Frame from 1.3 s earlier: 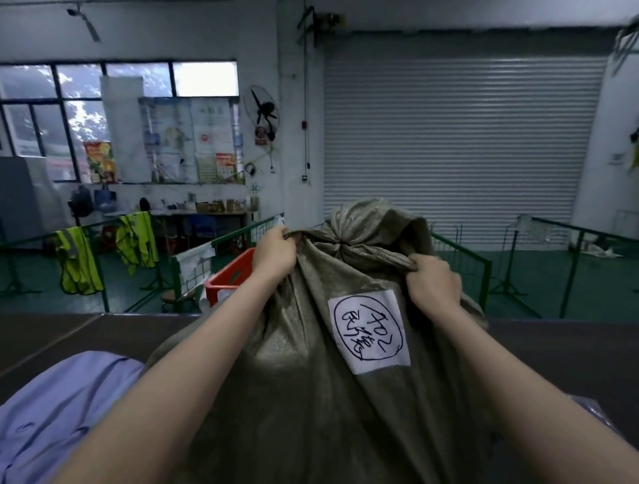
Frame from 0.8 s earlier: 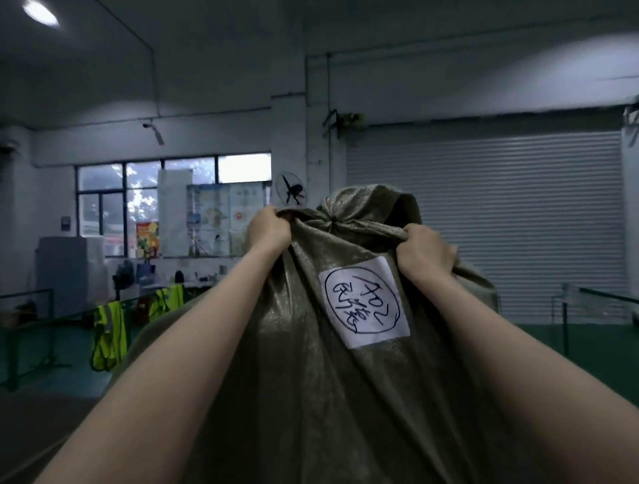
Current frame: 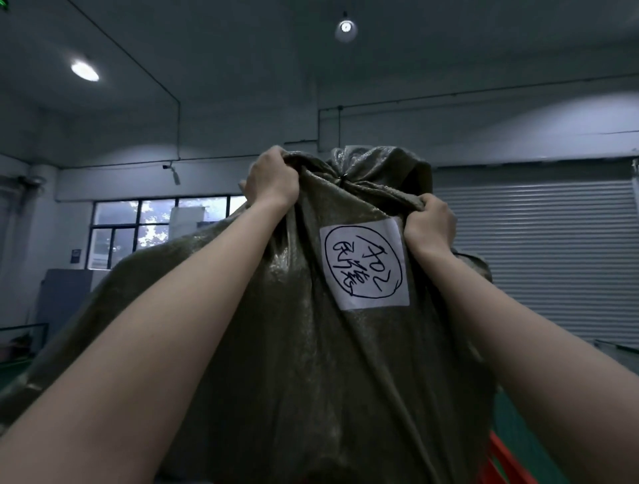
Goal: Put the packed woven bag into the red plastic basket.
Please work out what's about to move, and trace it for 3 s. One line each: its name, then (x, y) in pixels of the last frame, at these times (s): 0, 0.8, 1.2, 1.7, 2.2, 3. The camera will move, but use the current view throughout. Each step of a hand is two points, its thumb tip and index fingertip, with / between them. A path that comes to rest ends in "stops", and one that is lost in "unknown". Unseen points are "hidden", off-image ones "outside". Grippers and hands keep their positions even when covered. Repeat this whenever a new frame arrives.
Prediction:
packed gray-green woven bag with white label: (315, 324) (363, 367) (371, 384) (367, 402) (366, 455) (370, 458)
left hand: (277, 165)/(285, 156) (329, 280)/(332, 275) (343, 293)/(346, 290) (329, 313)/(332, 308) (323, 401)/(325, 408) (340, 414)/(338, 397)
right hand: (426, 212)/(410, 204) (423, 298)/(417, 288) (433, 308)/(429, 297) (416, 315)/(411, 308) (412, 421)/(409, 427) (412, 418)/(415, 409)

